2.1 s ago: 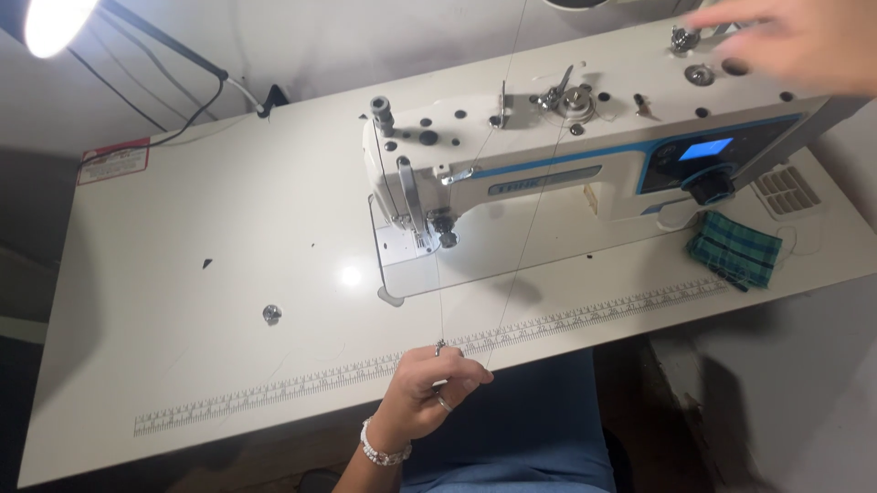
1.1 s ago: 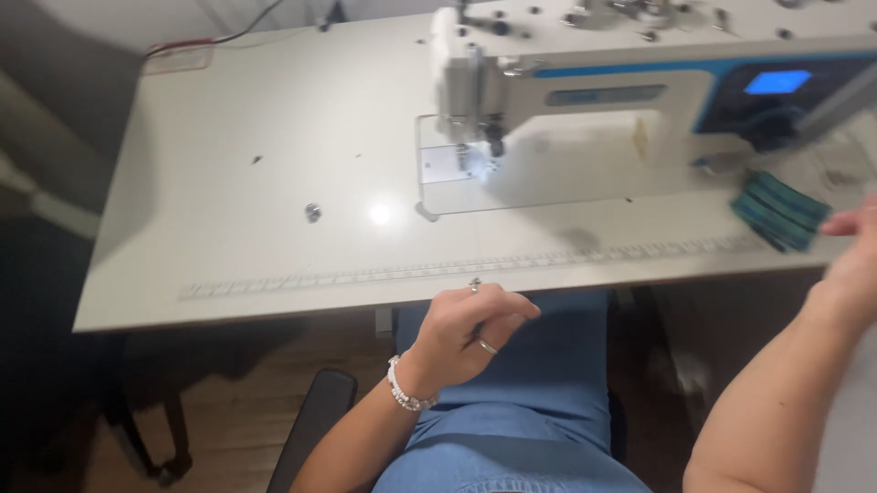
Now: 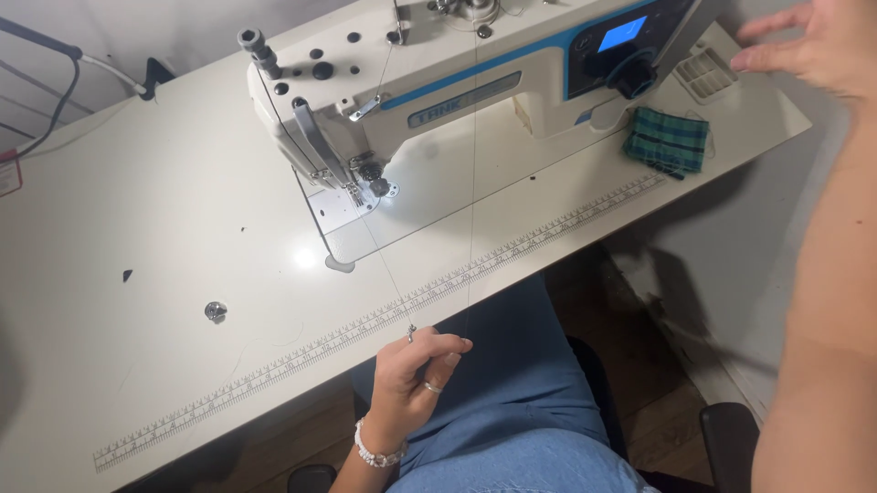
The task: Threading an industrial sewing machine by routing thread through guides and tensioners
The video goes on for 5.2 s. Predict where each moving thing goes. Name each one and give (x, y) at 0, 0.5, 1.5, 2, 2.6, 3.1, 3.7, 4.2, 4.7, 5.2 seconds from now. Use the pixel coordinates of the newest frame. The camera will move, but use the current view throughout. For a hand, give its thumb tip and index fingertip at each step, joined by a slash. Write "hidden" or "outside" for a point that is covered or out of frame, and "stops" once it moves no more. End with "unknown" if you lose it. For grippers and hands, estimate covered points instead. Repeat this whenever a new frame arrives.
black sewing thread: (473, 226) (500, 248) (552, 267) (574, 261) (560, 235) (523, 215) (515, 219) (519, 217) (517, 229) (507, 226)
left hand: (452, 352)/(467, 352) (472, 356)/(492, 362) (478, 353)/(482, 359) (460, 318)/(460, 322) (447, 311)/(447, 316) (419, 296)/(427, 303) (416, 297)/(424, 302) (413, 289)/(419, 295) (411, 310)/(416, 311) (400, 315)/(404, 314)
right hand: (731, 56)/outside (535, 192)/(503, 171) (675, 128)/(662, 111) unknown

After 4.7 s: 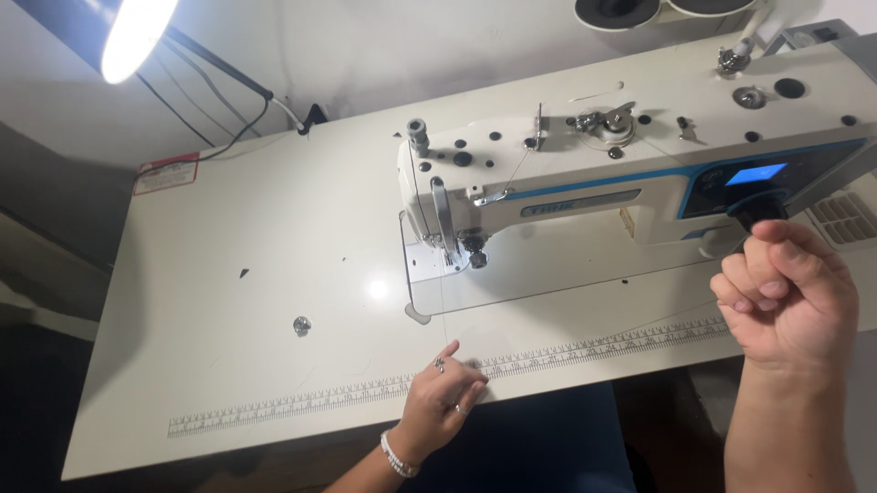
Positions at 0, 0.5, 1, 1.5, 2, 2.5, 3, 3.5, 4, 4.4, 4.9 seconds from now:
black sewing thread: (610, 338) (600, 332) (586, 320) (565, 311) (571, 309) (572, 304) (575, 304) (564, 298) (568, 303) (559, 300) (564, 313)
left hand: (480, 385)/(483, 386) (468, 386)/(471, 385) (455, 374)/(463, 376) (459, 376)/(465, 380) stops
right hand: (778, 249)/(764, 228) (762, 242)/(741, 223) (756, 229)/(739, 210) (704, 198)/(688, 187) (706, 194)/(691, 179) (706, 183)/(689, 169) (708, 182)/(685, 168) (675, 172)/(655, 153) (655, 164)/(648, 155) (632, 158)/(626, 151) (655, 169)/(645, 163)

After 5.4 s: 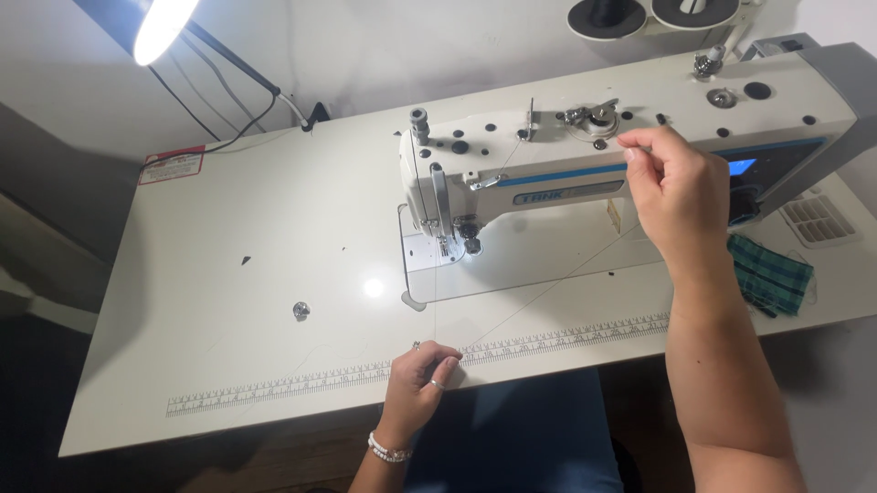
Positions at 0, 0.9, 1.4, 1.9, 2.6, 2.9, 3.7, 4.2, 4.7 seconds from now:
black sewing thread: (551, 286) (581, 311) (615, 310) (598, 315) (596, 316) (596, 316) (600, 314) stops
left hand: (451, 360)/(459, 361) (458, 371)/(468, 368) (492, 364)/(502, 362) (480, 362)/(488, 359) (482, 363)/(488, 359) (480, 362)/(489, 359) stops
right hand: (637, 152)/(622, 145) (675, 231)/(750, 191) (702, 220)/(785, 184) (706, 223)/(784, 179) (701, 224)/(773, 180) (701, 223)/(773, 179) (699, 221)/(770, 179) (696, 219)/(763, 177) (695, 218)/(763, 173)

